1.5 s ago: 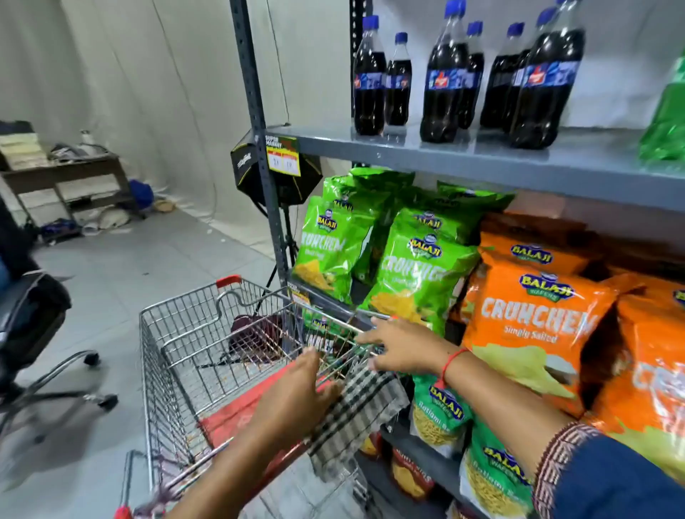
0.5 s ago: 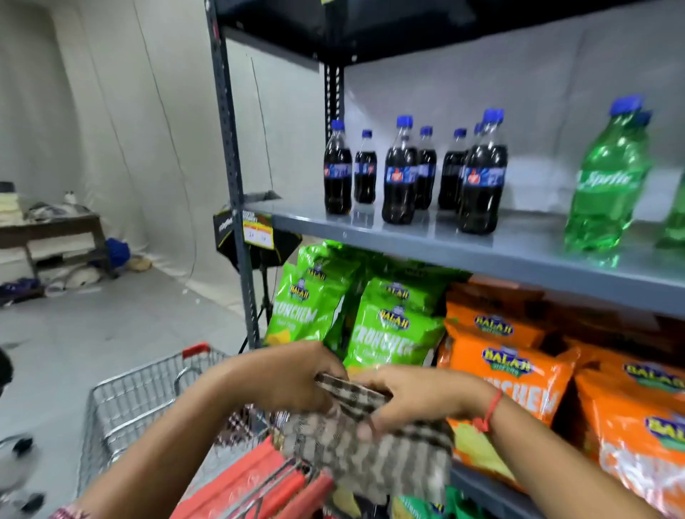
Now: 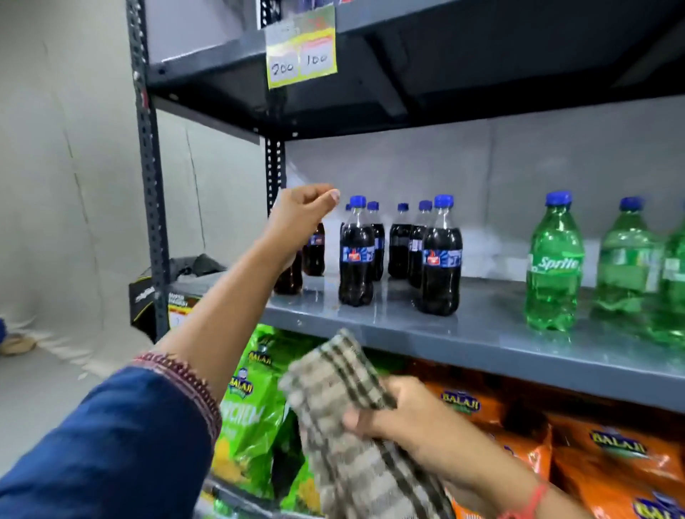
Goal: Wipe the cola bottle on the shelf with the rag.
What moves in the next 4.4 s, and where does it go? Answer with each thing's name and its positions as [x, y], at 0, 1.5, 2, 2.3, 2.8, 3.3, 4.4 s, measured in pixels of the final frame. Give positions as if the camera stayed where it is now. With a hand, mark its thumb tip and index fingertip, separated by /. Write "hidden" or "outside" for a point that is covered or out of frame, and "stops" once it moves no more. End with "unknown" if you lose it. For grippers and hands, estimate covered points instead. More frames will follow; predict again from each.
checkered rag: [353, 428] [366, 254] [371, 256] [372, 251] [370, 263] [367, 245] [376, 270]
left hand: [342, 195]/[344, 194] [365, 193]/[370, 210] stops
right hand: [332, 423]/[331, 419] [346, 257]/[330, 228] [344, 259]/[329, 240] [346, 262]/[329, 246] [338, 287]/[327, 282] [337, 275]/[324, 249] [352, 289]/[337, 290]

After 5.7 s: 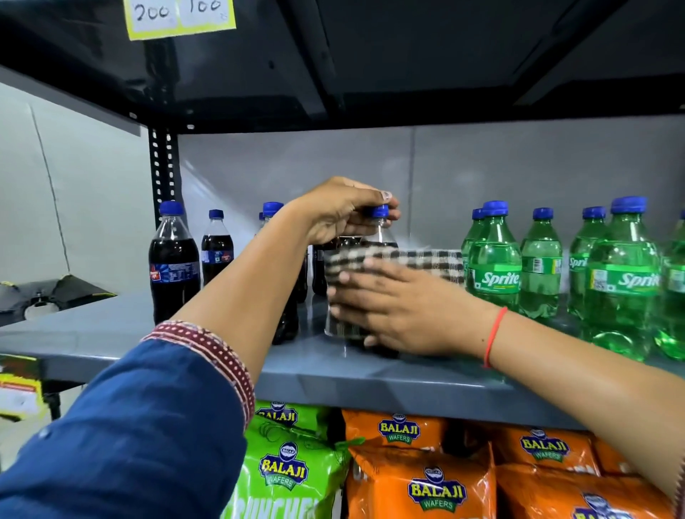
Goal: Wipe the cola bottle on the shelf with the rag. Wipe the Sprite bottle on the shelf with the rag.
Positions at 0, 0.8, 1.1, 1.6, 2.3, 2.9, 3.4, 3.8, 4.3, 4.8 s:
checkered rag: [391, 287] [386, 266] [388, 295] [390, 293] [444, 280] [493, 267] [481, 288] [487, 315] [538, 348] outside
left hand: [391, 198]/[397, 207] [390, 200]/[396, 208] [389, 198]/[395, 207] [389, 199]/[396, 207] [436, 144]/[423, 162] [518, 197]/[520, 208] [513, 197]/[516, 210] [516, 199]/[517, 212] [510, 249]/[457, 285] outside/[341, 491]
right hand: [363, 323]/[340, 291] [355, 302]/[337, 272] [357, 319]/[336, 291] [363, 331]/[341, 297] [465, 305]/[427, 282] [488, 318]/[464, 276] [486, 326]/[458, 291] [507, 350]/[477, 332] [516, 374]/[486, 293] [367, 494]/[345, 464]

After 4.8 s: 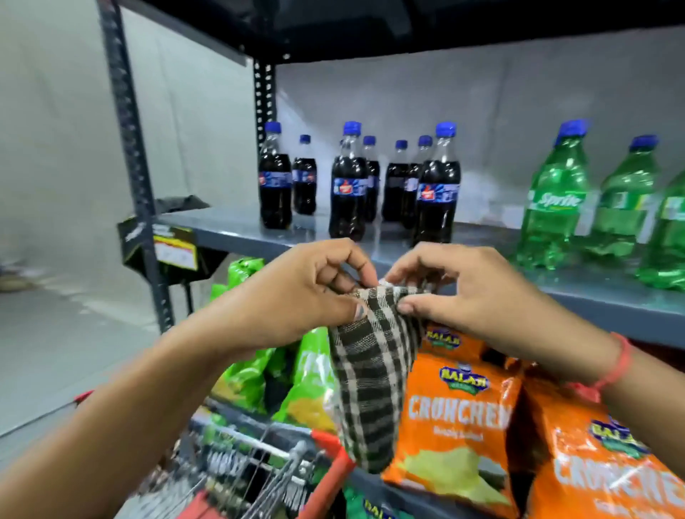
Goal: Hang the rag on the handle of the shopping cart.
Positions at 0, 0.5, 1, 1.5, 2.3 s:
checkered rag: [372, 369] outside outside outside outside
left hand: [366, 316]/[376, 293] outside outside outside outside
right hand: [394, 309]/[382, 287] [360, 453]/[361, 453] [305, 518]/outside [265, 501]/[244, 506] outside

